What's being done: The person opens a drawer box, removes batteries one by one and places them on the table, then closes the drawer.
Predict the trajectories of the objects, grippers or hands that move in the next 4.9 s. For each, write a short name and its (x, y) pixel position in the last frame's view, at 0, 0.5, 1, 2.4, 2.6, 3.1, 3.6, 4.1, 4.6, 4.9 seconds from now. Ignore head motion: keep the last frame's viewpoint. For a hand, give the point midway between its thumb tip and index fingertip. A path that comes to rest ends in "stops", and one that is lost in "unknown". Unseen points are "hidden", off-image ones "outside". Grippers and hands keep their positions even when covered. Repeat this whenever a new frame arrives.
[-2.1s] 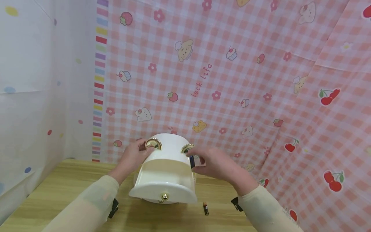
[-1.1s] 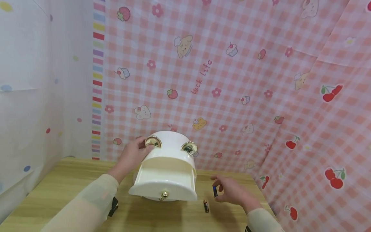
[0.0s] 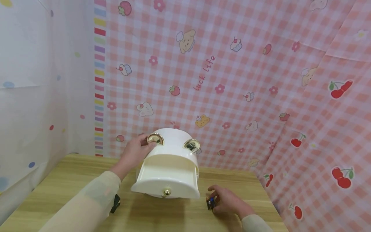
white arch-fronted drawer with gold knob: (167, 180) (167, 180) (167, 180) (167, 180) (167, 180) (167, 180) (169, 173) (170, 165) stops
right hand: (209, 197) (209, 198) (208, 198) (173, 202) (171, 195) (165, 191) (167, 180) (168, 168) stops

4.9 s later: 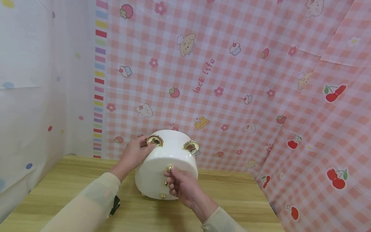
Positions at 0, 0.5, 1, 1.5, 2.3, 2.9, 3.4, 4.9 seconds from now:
right hand: (168, 168) (166, 184) (167, 185) (166, 183) (164, 181) (165, 180) (165, 180) (164, 188)

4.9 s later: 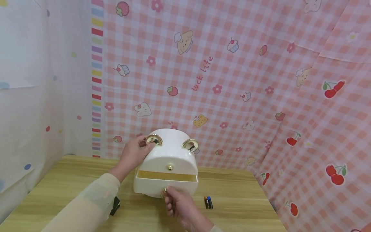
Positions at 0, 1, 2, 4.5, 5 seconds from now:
white rectangular drawer with gold knob: (166, 184) (165, 190) (165, 195) stops
right hand: (164, 186) (163, 198) (163, 205) unknown

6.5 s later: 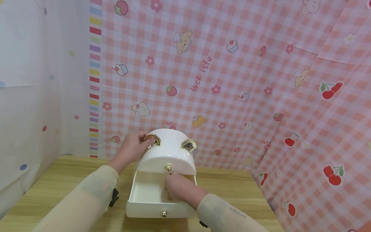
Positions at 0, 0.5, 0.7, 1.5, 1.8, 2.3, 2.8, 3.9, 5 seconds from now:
green and yellow battery: hidden (168, 192) (168, 191) (165, 191) (167, 187) (195, 169) (218, 185) (212, 203) (211, 203)
right hand: (169, 190) (171, 194) (169, 193) (164, 192) (166, 187) (192, 167) (213, 179) (209, 198) (208, 198)

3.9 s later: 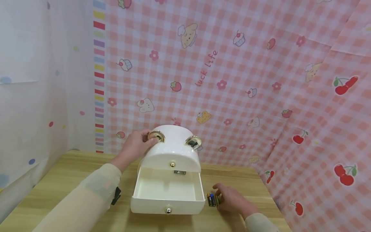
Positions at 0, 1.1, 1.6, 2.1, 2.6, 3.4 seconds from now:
right hand: (214, 195) (212, 196) (213, 196) (212, 196) (212, 196) (214, 183)

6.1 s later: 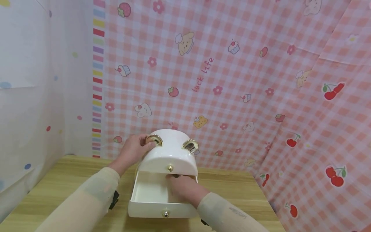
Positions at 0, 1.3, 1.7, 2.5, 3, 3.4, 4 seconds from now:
dark green battery: (176, 176) hidden hidden hidden (173, 190) (171, 190) (202, 175)
right hand: (170, 178) (173, 188) (173, 190) (176, 189) (174, 192) (169, 192) (198, 175)

